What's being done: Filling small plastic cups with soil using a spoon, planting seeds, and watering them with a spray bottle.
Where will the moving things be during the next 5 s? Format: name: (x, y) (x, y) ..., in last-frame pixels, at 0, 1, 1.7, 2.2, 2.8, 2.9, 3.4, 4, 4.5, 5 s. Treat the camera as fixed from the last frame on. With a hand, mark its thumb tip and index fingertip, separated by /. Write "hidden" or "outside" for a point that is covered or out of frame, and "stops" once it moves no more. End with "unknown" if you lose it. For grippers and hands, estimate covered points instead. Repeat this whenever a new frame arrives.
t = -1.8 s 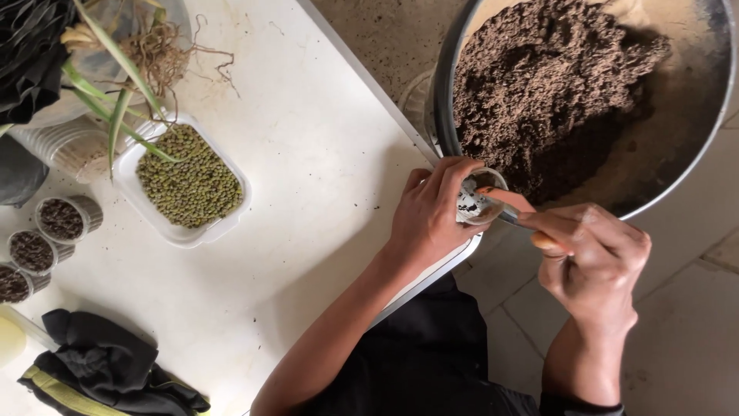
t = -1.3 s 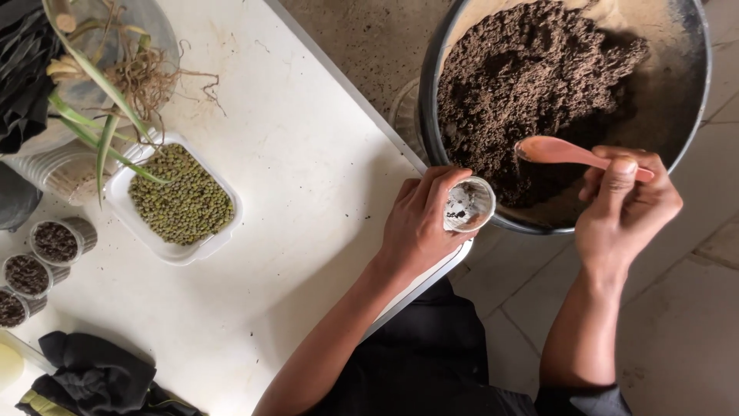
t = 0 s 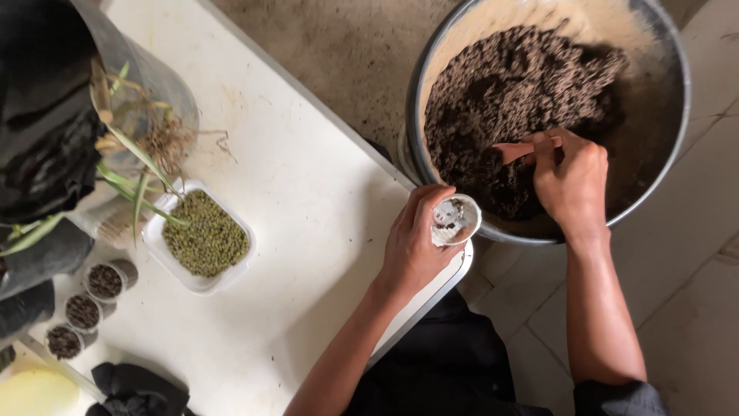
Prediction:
small clear plastic cup: (454, 220) (468, 230) (498, 212) (505, 220) (497, 227) (494, 232) (496, 233) (498, 236) (502, 241) (496, 263)
orange plastic spoon: (522, 148) (568, 131) (542, 204) (556, 222) (582, 152) (581, 159) (568, 173) (586, 155) (549, 221) (546, 255)
left hand: (469, 224)/(452, 191) (490, 250)/(466, 198) (526, 226)/(493, 178) (530, 233)/(496, 182) (525, 237)/(485, 194) (520, 240)/(482, 198) (522, 243)/(488, 199) (523, 243)/(493, 204) (525, 249)/(494, 210) (528, 254)/(485, 235)
right hand: (540, 136)/(525, 141) (590, 106)/(558, 129) (580, 219)/(553, 203) (596, 240)/(584, 234) (609, 154)/(574, 145) (590, 158)/(571, 153) (594, 163)/(566, 172) (625, 143)/(603, 147) (581, 224)/(569, 210) (615, 257)/(569, 251)

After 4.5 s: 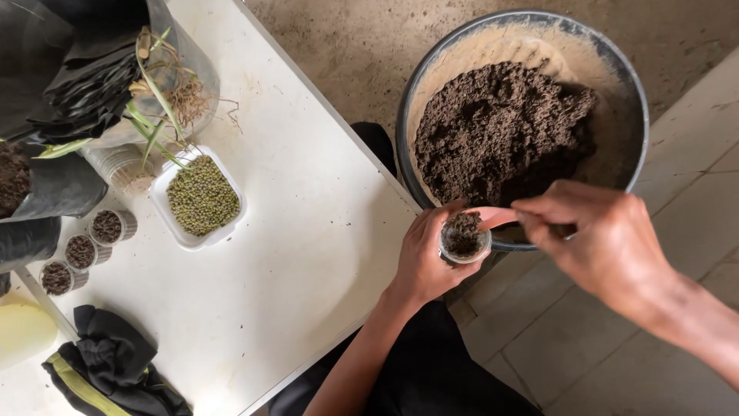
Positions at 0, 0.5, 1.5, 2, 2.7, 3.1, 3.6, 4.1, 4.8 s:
small clear plastic cup: (464, 238) (451, 250) (468, 274) (475, 268) (472, 275) (474, 275) (444, 237) (446, 238) (460, 236)
orange plastic spoon: (501, 216) (490, 240) (483, 274) (488, 272) (484, 285) (484, 278) (539, 165) (533, 200) (531, 204)
left hand: (485, 249)/(459, 207) (483, 248)/(442, 220) (502, 275)/(463, 240) (508, 279)/(473, 236) (509, 284)/(470, 242) (508, 283)/(468, 246) (471, 241)/(439, 210) (471, 241)/(444, 212) (485, 244)/(460, 211)
right hand: (528, 221)/(517, 207) (549, 247)/(507, 235) (505, 291)/(499, 282) (503, 291)/(504, 284) (503, 303)/(501, 298) (501, 293)/(501, 292) (564, 176)/(553, 165) (562, 196)/(520, 198) (552, 199)/(527, 208)

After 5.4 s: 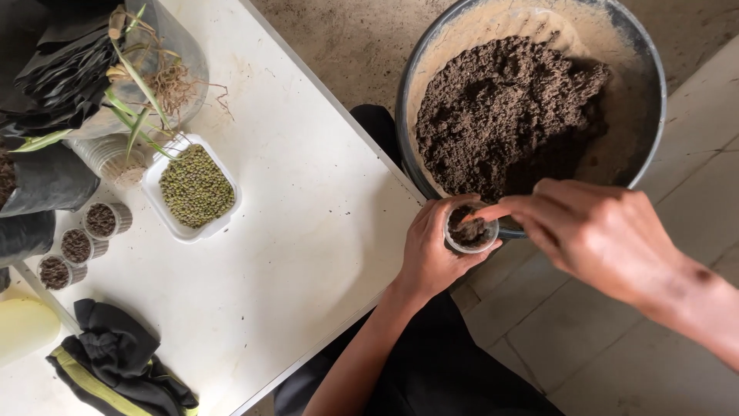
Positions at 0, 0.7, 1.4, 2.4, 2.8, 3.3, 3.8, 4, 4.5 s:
small clear plastic cup: (470, 228) (472, 231) (472, 232) (475, 229) (470, 240) (485, 225) (494, 238) (493, 259) (498, 256)
orange plastic spoon: (493, 213) (489, 233) (488, 235) (495, 239) (493, 248) (512, 244) (522, 240) (510, 266) (521, 260)
left hand: (499, 239)/(469, 202) (501, 240)/(472, 204) (499, 242)/(474, 205) (501, 243)/(477, 199) (499, 249)/(454, 214) (520, 230)/(486, 190) (516, 252)/(483, 200) (529, 264)/(477, 228) (535, 273)/(485, 216)
right hand: (524, 216)/(494, 204) (513, 241)/(487, 220) (527, 234)/(494, 219) (516, 258)/(510, 241) (526, 268)/(509, 255) (538, 271)/(531, 251) (552, 261)/(538, 253) (535, 296)/(529, 277) (540, 276)/(546, 274)

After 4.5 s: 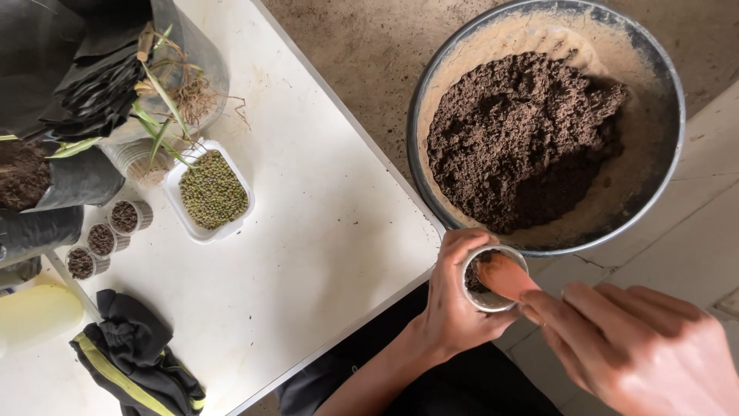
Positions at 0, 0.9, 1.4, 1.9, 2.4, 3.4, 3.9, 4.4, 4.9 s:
small clear plastic cup: (494, 278) (492, 275) (486, 278) (492, 279) (484, 276) (482, 284) (483, 291) stops
orange plastic spoon: (516, 284) (511, 286) (498, 290) (504, 285) (502, 290) (499, 293) (500, 306) (501, 310) (504, 301)
left hand: (530, 298)/(484, 238) (532, 287)/(493, 238) (528, 280)/(481, 243) (530, 282)/(479, 247) (523, 279)/(468, 246) (505, 293)/(463, 255) (518, 303)/(462, 273) (504, 286)/(485, 252) (515, 294)/(486, 256)
right hand: (533, 302)/(540, 301) (532, 309)/(530, 296) (531, 326)/(509, 299) (528, 317)/(514, 291) (531, 321)/(516, 300) (524, 325)/(506, 304) (519, 332)/(501, 312) (524, 339)/(517, 328) (526, 321)/(515, 312)

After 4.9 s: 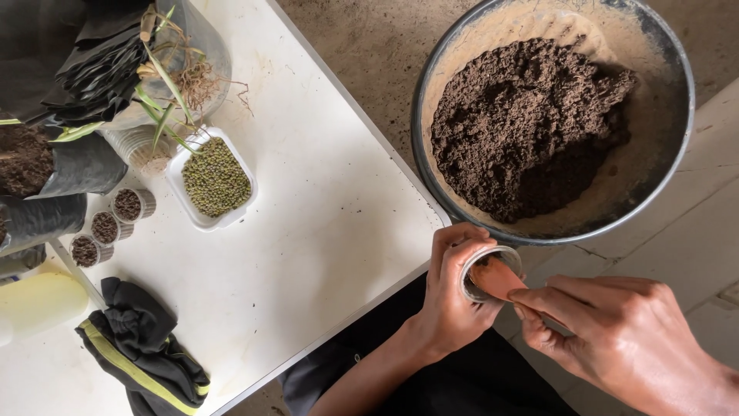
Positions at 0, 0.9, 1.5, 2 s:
small clear plastic cup: (492, 274) (479, 265) stops
left hand: (520, 280)/(491, 241) (491, 275)/(478, 232) (482, 276)/(475, 232) (479, 283)/(477, 238)

